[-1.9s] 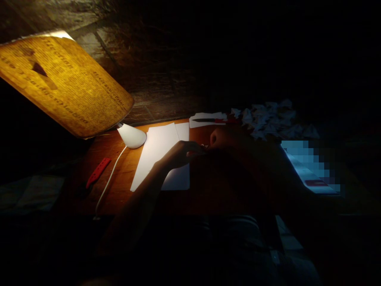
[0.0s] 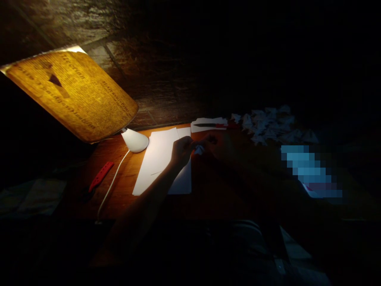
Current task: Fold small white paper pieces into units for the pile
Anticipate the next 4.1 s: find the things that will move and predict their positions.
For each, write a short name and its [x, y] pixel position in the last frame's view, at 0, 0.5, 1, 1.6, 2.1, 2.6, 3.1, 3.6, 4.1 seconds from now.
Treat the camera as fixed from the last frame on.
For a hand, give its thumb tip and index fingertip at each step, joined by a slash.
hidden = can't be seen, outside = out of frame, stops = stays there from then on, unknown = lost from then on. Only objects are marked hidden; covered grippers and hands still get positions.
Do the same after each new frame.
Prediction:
small folded white paper unit: [199, 149] [199, 148] [197, 144] [200, 142] [199, 145] [195, 144] [195, 141] [196, 142] [197, 144]
left hand: [200, 140]/[192, 149] [199, 141]/[194, 146] [203, 144]/[198, 147] [203, 144]/[199, 148] [205, 145]/[200, 150] [200, 146]/[196, 150] [198, 139]/[199, 141] [200, 143]/[196, 140] [200, 144]/[196, 143]
right hand: [196, 139]/[203, 146] [197, 139]/[204, 145] [200, 140]/[201, 143] [202, 140]/[202, 140] [202, 144]/[204, 146] [199, 146]/[200, 149] [196, 142]/[197, 137] [196, 141]/[199, 144] [194, 144]/[196, 144]

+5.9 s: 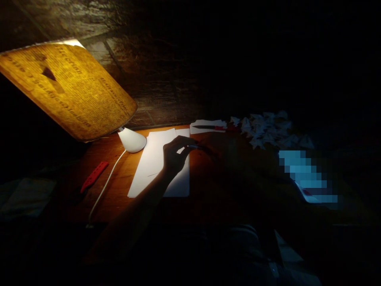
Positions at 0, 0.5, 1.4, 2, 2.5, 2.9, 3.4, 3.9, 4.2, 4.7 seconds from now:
small folded white paper unit: [193, 147] [195, 142] [194, 142] [194, 153] [194, 155] [193, 155] [196, 154] [197, 151] [199, 150] [204, 145]
left hand: [196, 144]/[197, 146] [193, 143]/[193, 146] [200, 145]/[193, 151] [199, 148]/[192, 151] [199, 150]/[191, 150] [196, 149]/[190, 150] [199, 149]/[192, 150] [200, 146]/[195, 150] stops
right hand: [199, 147]/[197, 147] [199, 133]/[196, 145] [196, 142]/[199, 147] [196, 149]/[199, 153] [217, 161]/[218, 162] [254, 168]/[254, 171] [224, 153]/[224, 156] [194, 155]/[197, 156] [198, 153]/[199, 153] [202, 150]/[204, 150]

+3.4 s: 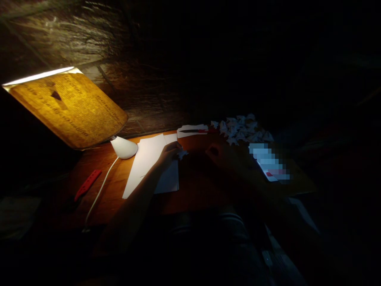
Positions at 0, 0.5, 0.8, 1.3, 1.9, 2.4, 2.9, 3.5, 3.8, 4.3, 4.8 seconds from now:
small folded white paper unit: [182, 153] [183, 151] [185, 150] [188, 145] [186, 148] [186, 147] [187, 150] [186, 149] [185, 149] [185, 152] [187, 155]
left hand: [184, 149]/[178, 151] [185, 146]/[181, 150] [184, 146]/[180, 151] [183, 146]/[181, 150] [182, 151]/[179, 152] [184, 147]/[182, 148] [184, 148]/[184, 148] [185, 151]/[184, 147] [185, 150]/[184, 147] [187, 153]/[184, 150] [187, 158]/[185, 153]
right hand: [205, 151]/[206, 153] [180, 154]/[184, 156] [184, 153]/[185, 153] [187, 149]/[189, 150] [185, 151]/[188, 152] [186, 150]/[188, 151] [185, 154]/[187, 154] [185, 153]/[187, 154] [185, 152]/[187, 153] [184, 156]/[187, 156] [186, 159]/[188, 159]

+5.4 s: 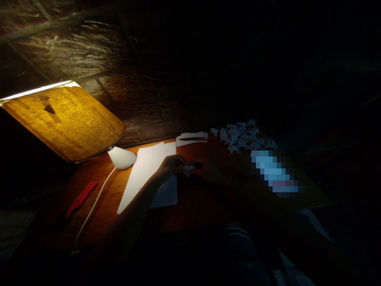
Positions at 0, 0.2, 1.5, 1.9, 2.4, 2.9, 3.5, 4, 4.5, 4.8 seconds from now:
small folded white paper unit: [189, 169] [190, 166] [196, 167] [197, 169] [194, 172] [196, 170] [195, 172] [192, 170] [218, 148] [218, 147]
left hand: [188, 170]/[185, 165] [189, 167]/[185, 164] [195, 170]/[190, 169] [197, 171]/[192, 169] [195, 170]/[191, 170] [197, 175]/[191, 170] [196, 169]/[190, 172] [191, 160]/[191, 164] [188, 159]/[186, 162] [188, 160]/[186, 162]
right hand: [185, 172]/[189, 171] [186, 170]/[190, 170] [193, 172]/[194, 172] [194, 174]/[194, 174] [193, 176]/[195, 176] [193, 174]/[196, 175] [193, 174]/[193, 175] [196, 168]/[197, 171] [221, 146]/[221, 148] [222, 144]/[222, 146]

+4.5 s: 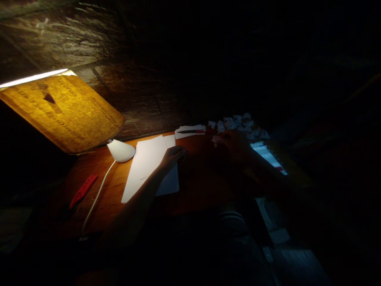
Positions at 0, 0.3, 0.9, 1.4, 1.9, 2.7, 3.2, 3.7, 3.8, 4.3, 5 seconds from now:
left hand: [188, 150]/[186, 153] [188, 151]/[186, 154] [190, 153]/[187, 155] [191, 154]/[187, 155] [191, 154]/[187, 155] [188, 154]/[186, 155] [170, 148]/[171, 147] [161, 163]/[154, 148] [162, 163]/[154, 148] [174, 164]/[167, 145] [172, 167]/[165, 146]
right hand: [219, 138]/[219, 140] [220, 136]/[219, 138] [229, 156]/[231, 158] [227, 159]/[230, 162] [227, 156]/[231, 162] [220, 153]/[223, 157] [192, 145]/[194, 148] [191, 150]/[194, 154] [191, 151]/[194, 154] [189, 150]/[192, 152] [190, 149]/[192, 151]

